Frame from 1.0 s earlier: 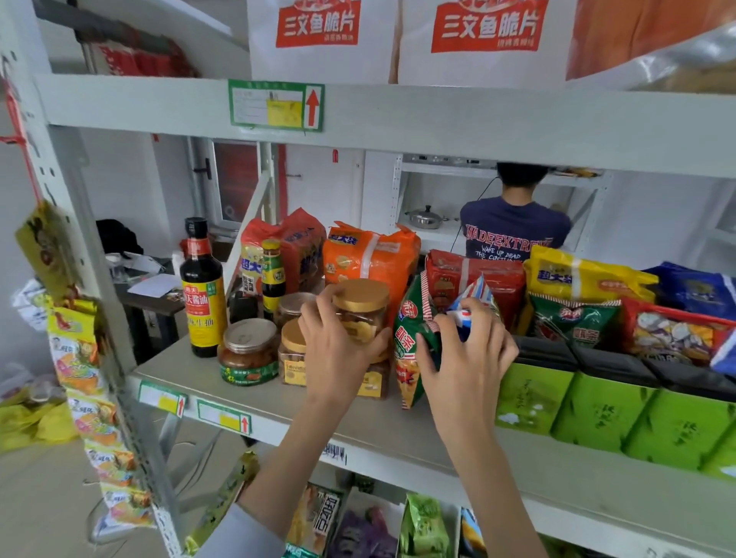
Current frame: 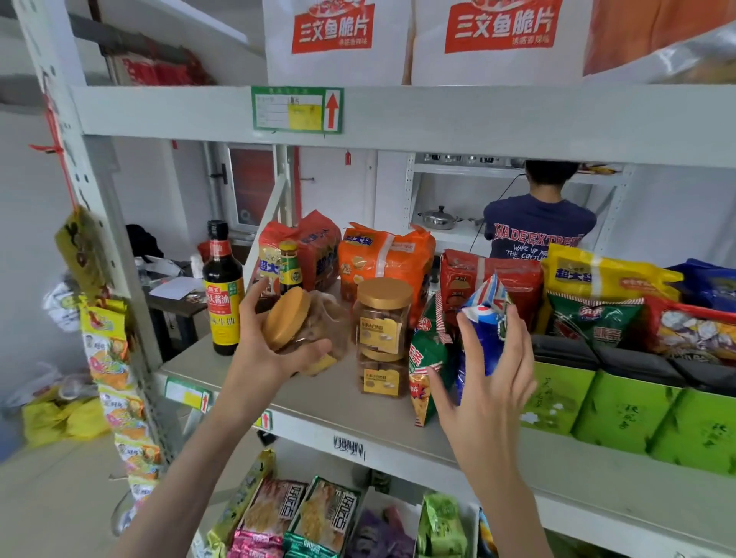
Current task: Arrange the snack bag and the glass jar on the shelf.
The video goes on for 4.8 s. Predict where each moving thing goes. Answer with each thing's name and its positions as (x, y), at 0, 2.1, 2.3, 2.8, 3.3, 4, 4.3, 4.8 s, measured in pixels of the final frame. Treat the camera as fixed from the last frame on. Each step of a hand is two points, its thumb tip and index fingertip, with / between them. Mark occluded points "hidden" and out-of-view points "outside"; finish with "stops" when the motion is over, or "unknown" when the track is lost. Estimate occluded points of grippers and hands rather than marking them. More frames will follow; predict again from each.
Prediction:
clear snack jar with gold lid: (308, 330) (278, 336) (298, 327) (317, 339) (313, 335) (319, 352) stops
clear snack jar with gold lid: (383, 318) (383, 318) (383, 318) (385, 318) (385, 310) (364, 310) stops
glass sauce jar with green label: (270, 357) (270, 357) (270, 357) (270, 357) (270, 357) (270, 357) (270, 357) (274, 342)
left hand: (328, 348)/(272, 277) (304, 340)/(288, 325) (319, 332)/(274, 292) (327, 354)/(314, 299) (328, 348)/(341, 306) (302, 325)/(295, 322) (217, 302)/(218, 308) (305, 352)/(247, 326)
right hand: (436, 364)/(468, 320) (349, 365)/(348, 355) (394, 363)/(384, 356) (357, 315)/(368, 271) (365, 320)/(370, 273) (341, 325)/(343, 263) (357, 278)/(369, 240) (333, 320)/(335, 342)

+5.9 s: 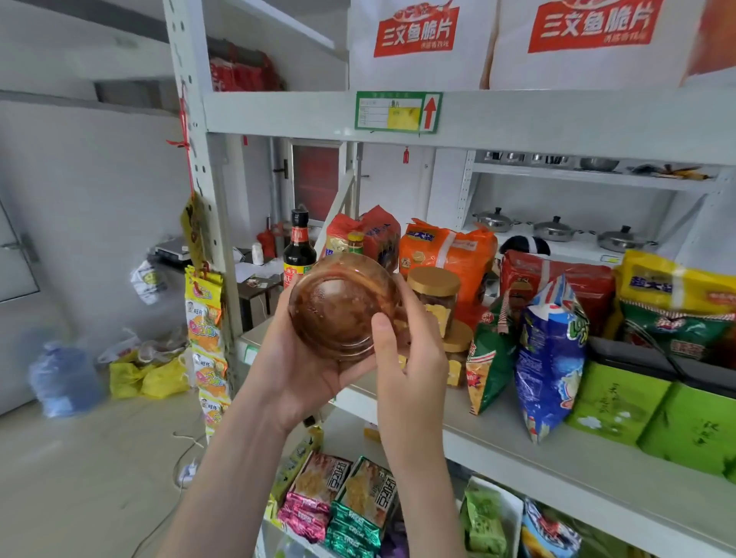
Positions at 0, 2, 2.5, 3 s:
glass sauce jar with green label: (344, 307) (358, 348) (338, 337) (329, 330)
left hand: (307, 275)/(367, 296) (383, 364)/(345, 331) (356, 351)/(311, 323) (297, 318)/(301, 319)
right hand: (382, 315)/(401, 273) (407, 377)/(390, 365) (405, 367)/(382, 369) (373, 352)/(350, 349)

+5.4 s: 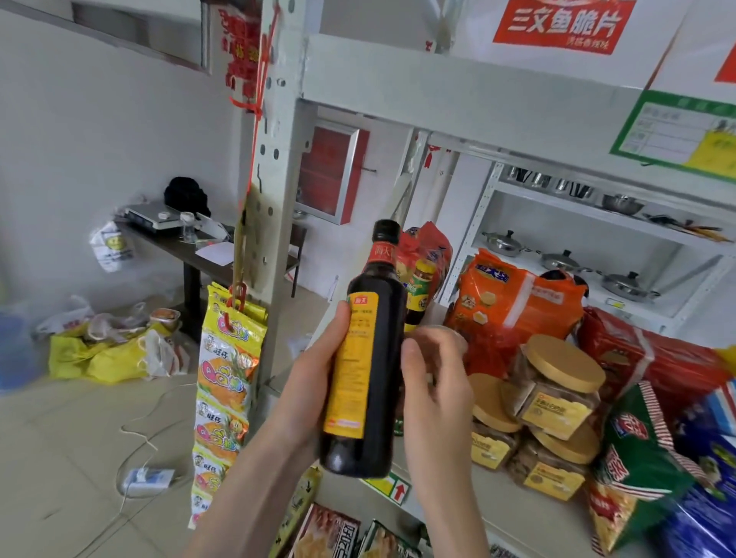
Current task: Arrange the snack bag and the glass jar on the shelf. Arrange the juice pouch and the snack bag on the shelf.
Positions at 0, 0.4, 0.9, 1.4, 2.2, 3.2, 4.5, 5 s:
soy sauce bottle with yellow label: (367, 357) (367, 334) (359, 308) (364, 312) (363, 330) stops
left hand: (350, 307)/(396, 335) (399, 326)/(369, 286) (386, 319)/(359, 273) (368, 341)/(351, 314) outside outside outside outside
right hand: (411, 338)/(399, 337) (392, 336)/(392, 308) (430, 359)/(428, 334) (427, 391)/(411, 383) outside outside outside outside

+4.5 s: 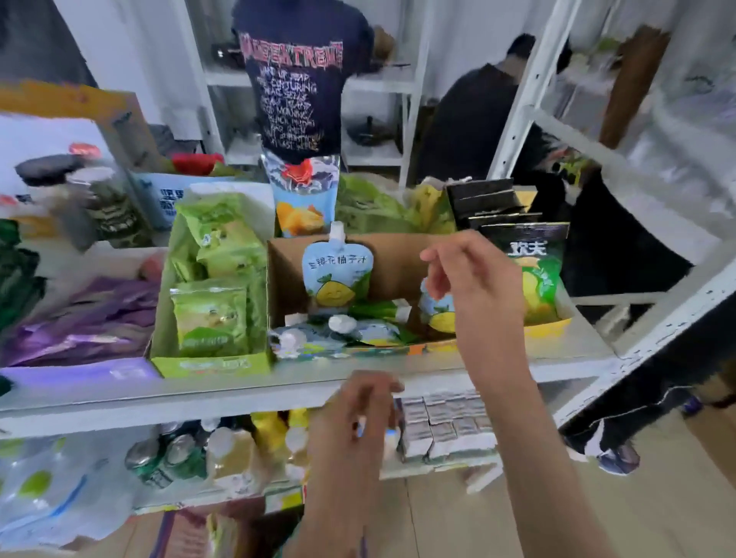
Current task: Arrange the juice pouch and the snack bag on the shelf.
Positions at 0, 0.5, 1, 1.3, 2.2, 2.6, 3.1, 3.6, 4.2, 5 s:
left hand: (380, 387)/(402, 396) (353, 387)/(367, 402) (362, 397)/(375, 409) (290, 451)/(310, 448) (76, 511)/(92, 514) (2, 550)/outside outside outside outside outside
right hand: (449, 247)/(429, 264) (397, 364)/(389, 361) (445, 412)/(433, 390) (384, 463)/(364, 446) (78, 491)/(24, 516) outside outside unknown

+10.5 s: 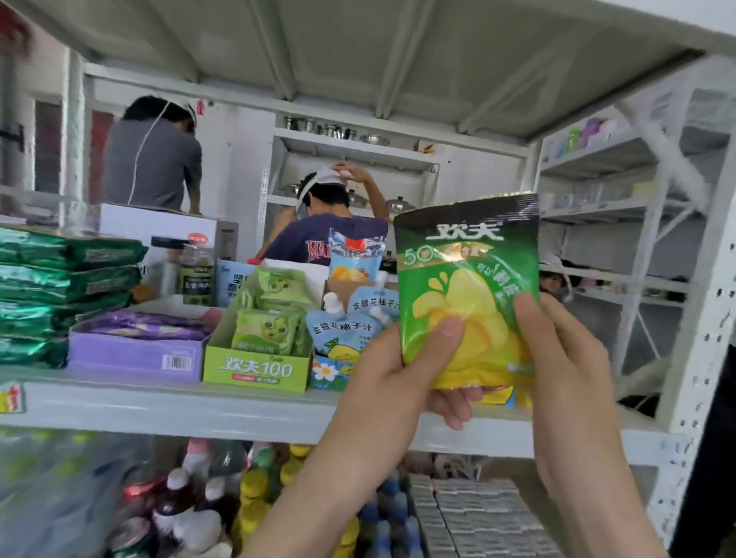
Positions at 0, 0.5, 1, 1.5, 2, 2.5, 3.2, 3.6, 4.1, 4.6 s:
green and yellow mango candy bag: (469, 293) (473, 318) (442, 298) (461, 327) (468, 347) (506, 355) (577, 316) (561, 299) (550, 327) (549, 322)
green and yellow mango candy bag: (545, 356) (545, 356) (537, 349) (529, 340) (531, 338) (546, 335) hidden hidden (565, 339) hidden
left hand: (451, 324)/(465, 352) (451, 336)/(467, 366) (423, 323)/(434, 347) (446, 350)/(451, 374) (463, 371)/(465, 393) (514, 380)/(513, 401) (595, 338)/(598, 363) (584, 318)/(582, 342) (574, 347)/(568, 373) (549, 341)/(552, 363)
right hand: (519, 293)/(498, 324) (576, 327)/(567, 320) (528, 343)/(542, 340) (521, 357)/(547, 349) (525, 355)/(552, 352) (541, 353)/(554, 347) (537, 351)/(549, 339) (538, 356)/(544, 335) (538, 358)/(566, 341) (562, 345)/(565, 333)

